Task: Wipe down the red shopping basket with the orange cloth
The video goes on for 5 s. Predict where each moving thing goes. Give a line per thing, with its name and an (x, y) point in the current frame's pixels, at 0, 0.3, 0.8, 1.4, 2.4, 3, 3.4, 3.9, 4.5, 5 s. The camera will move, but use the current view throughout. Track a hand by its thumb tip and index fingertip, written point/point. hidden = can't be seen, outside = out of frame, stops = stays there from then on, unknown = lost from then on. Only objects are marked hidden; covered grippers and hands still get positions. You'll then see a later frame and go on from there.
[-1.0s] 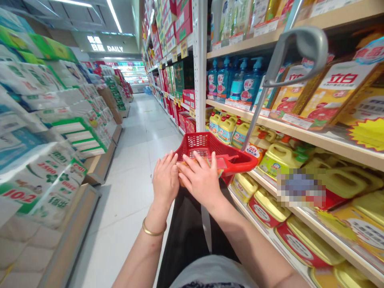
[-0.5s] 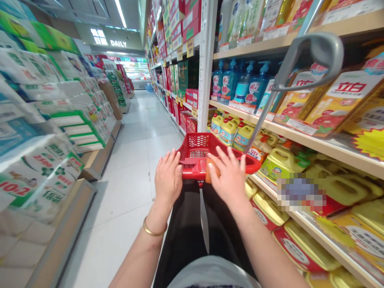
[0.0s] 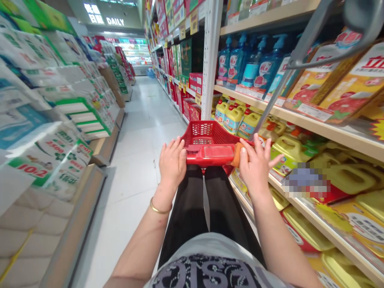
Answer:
orange cloth: (238, 154) (196, 158) (206, 157) (211, 155) (231, 155) (226, 156) (208, 156) (221, 155) (230, 154) (242, 154)
right hand: (242, 150)/(238, 140) (195, 158)/(193, 145) (206, 154)/(205, 143) (211, 152)/(210, 140) (232, 148)/(230, 141) (227, 150)/(226, 141) (206, 154)/(207, 141) (223, 148)/(222, 139) (233, 148)/(231, 139) (242, 150)/(242, 139)

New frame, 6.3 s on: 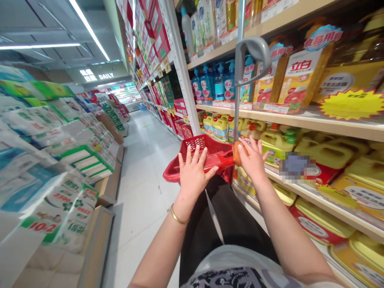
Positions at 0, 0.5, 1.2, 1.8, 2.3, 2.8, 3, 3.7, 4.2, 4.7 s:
orange cloth: (237, 153) (246, 148) (223, 161) (221, 164) (235, 157) (228, 160) (225, 162) (230, 158) (224, 164) (212, 165)
right hand: (237, 148)/(236, 141) (244, 144)/(240, 139) (225, 155)/(222, 147) (226, 158)/(222, 148) (238, 152)/(232, 145) unknown

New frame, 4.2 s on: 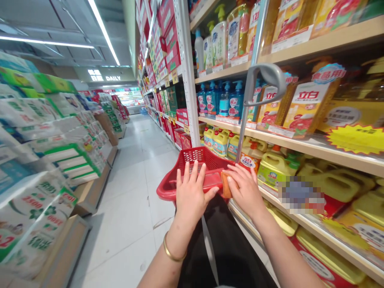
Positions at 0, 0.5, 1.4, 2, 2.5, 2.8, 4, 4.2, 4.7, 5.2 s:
orange cloth: (226, 184) (214, 183) (205, 185) (184, 189) (185, 188) (223, 184) (215, 188) (181, 193) (204, 188) (217, 184)
left hand: (217, 186)/(206, 165) (219, 189)/(204, 162) (193, 189)/(174, 165) (189, 194)/(174, 166) (188, 198)/(173, 166) (191, 198)/(175, 166) (186, 202)/(173, 167) (180, 202)/(171, 169) (187, 202)/(174, 168) (195, 199)/(181, 168)
right hand: (230, 177)/(224, 172) (218, 186)/(212, 172) (202, 173)/(198, 170) (185, 194)/(181, 179) (183, 187)/(180, 175) (220, 176)/(215, 168) (208, 192)/(205, 175) (177, 199)/(176, 180) (198, 190)/(195, 173) (212, 179)/(209, 167)

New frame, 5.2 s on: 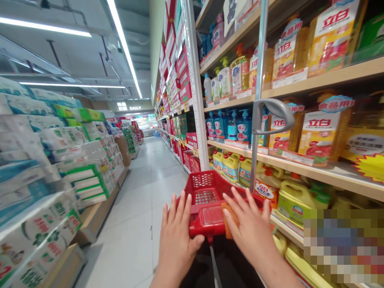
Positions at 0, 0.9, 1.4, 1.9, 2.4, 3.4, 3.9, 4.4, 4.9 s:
orange cloth: (229, 219) (197, 224) (238, 219) (239, 215) (242, 217) (202, 217) (216, 213) (236, 211) (227, 214)
left hand: (205, 239)/(190, 197) (197, 235)/(183, 196) (201, 230)/(187, 199) (199, 227)/(190, 202) (203, 227)/(192, 202) (203, 241)/(184, 206) (204, 245)/(184, 206) (205, 246)/(184, 206) (205, 246)/(190, 207)
right hand: (224, 212)/(220, 196) (194, 225)/(193, 207) (237, 209)/(233, 199) (238, 205)/(236, 198) (241, 205)/(238, 198) (199, 215)/(197, 202) (213, 210)/(211, 196) (232, 201)/(229, 192) (225, 206)/(223, 194)

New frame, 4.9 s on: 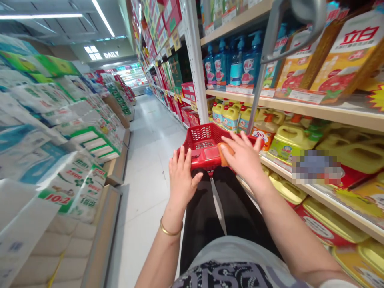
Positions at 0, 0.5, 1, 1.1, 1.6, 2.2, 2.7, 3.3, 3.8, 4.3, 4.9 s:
orange cloth: (224, 154) (202, 163) (196, 160) (202, 162) (195, 162) (203, 160) (213, 157) (199, 160) (225, 155) (234, 152) (228, 152)
right hand: (222, 147)/(220, 139) (200, 157)/(198, 147) (195, 159)/(193, 148) (198, 159)/(197, 148) (192, 162)/(190, 150) (200, 158)/(198, 147) (210, 153)/(208, 143) (198, 158)/(197, 148) (224, 148)/(222, 140) (230, 145)/(229, 135) (224, 145)/(222, 138)

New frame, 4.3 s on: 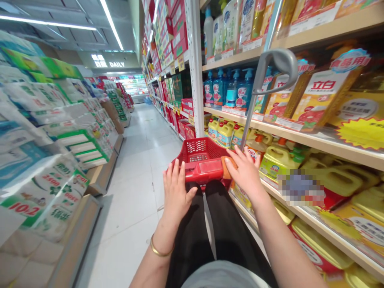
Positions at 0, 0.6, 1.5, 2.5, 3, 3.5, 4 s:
orange cloth: (227, 167) (221, 167) (195, 172) (224, 165) (221, 167) (202, 174) (199, 172)
right hand: (224, 160)/(223, 151) (218, 160)/(217, 153) (194, 170)/(193, 160) (222, 158)/(222, 152) (222, 160)/(220, 153) (205, 164)/(203, 157) (198, 167)/(197, 159)

